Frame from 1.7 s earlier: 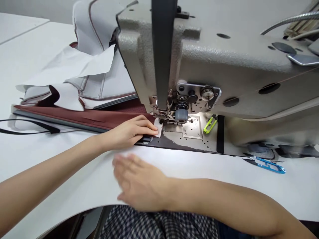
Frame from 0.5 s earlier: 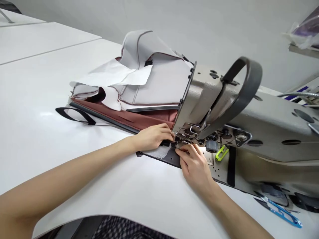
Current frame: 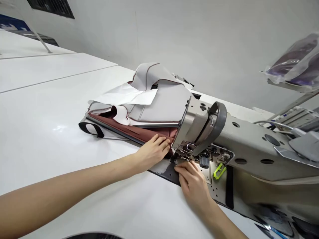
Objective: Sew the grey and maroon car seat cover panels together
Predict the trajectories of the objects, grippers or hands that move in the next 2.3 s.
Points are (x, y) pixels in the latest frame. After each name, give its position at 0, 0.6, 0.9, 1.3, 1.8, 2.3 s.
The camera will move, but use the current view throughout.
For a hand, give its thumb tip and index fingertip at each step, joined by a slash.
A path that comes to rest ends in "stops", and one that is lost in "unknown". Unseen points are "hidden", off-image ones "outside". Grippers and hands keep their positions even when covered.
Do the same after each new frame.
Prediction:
grey and maroon car seat cover: (140, 110) (84, 76) outside hidden hidden hidden
left hand: (162, 152)/(169, 148) (75, 31)/(70, 30) outside unknown
right hand: (184, 173)/(174, 171) (146, 189)/(133, 173) (135, 146)/(143, 126) (83, 102)/(95, 93) unknown

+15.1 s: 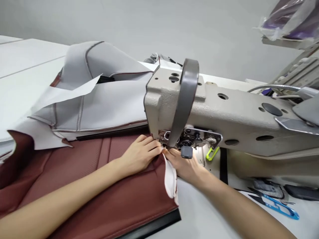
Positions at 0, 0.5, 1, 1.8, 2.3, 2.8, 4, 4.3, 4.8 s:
grey and maroon car seat cover: (92, 136) (98, 140) (101, 131) (111, 123) (112, 121) (99, 127) (59, 121) (27, 128) hidden
left hand: (157, 151)/(161, 151) (156, 152)/(161, 156) (157, 150)/(159, 154) (155, 147)/(162, 152) (154, 145)/(164, 150) (153, 148)/(159, 152) (101, 144)/(103, 148) (15, 185)/(49, 158) unknown
right hand: (168, 159)/(165, 158) (168, 166)/(163, 163) (171, 162)/(165, 159) (173, 163)/(167, 163) (173, 163)/(167, 162) (169, 159)/(161, 154) (168, 167)/(160, 166) (148, 177)/(139, 176) unknown

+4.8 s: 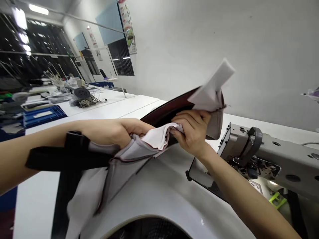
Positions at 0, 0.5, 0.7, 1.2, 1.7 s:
grey and maroon car seat cover: (140, 153) (119, 180) (131, 176) (118, 173) (139, 197)
left hand: (127, 154)/(153, 155) (74, 171)/(116, 161) (96, 169)/(111, 163) (103, 147)/(103, 146) outside
right hand: (173, 132)/(175, 129) (171, 131)/(194, 138) (172, 135)/(195, 140) (166, 133)/(185, 140) (220, 232)/(203, 209)

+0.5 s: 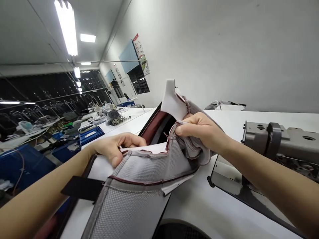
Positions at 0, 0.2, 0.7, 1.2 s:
grey and maroon car seat cover: (145, 169) (153, 169) (144, 168) (163, 195)
left hand: (120, 162)/(142, 159) (130, 164)/(139, 162) (132, 150)/(132, 150) outside
right hand: (177, 132)/(198, 136) (178, 135)/(199, 137) (174, 134)/(192, 139) outside/(229, 212)

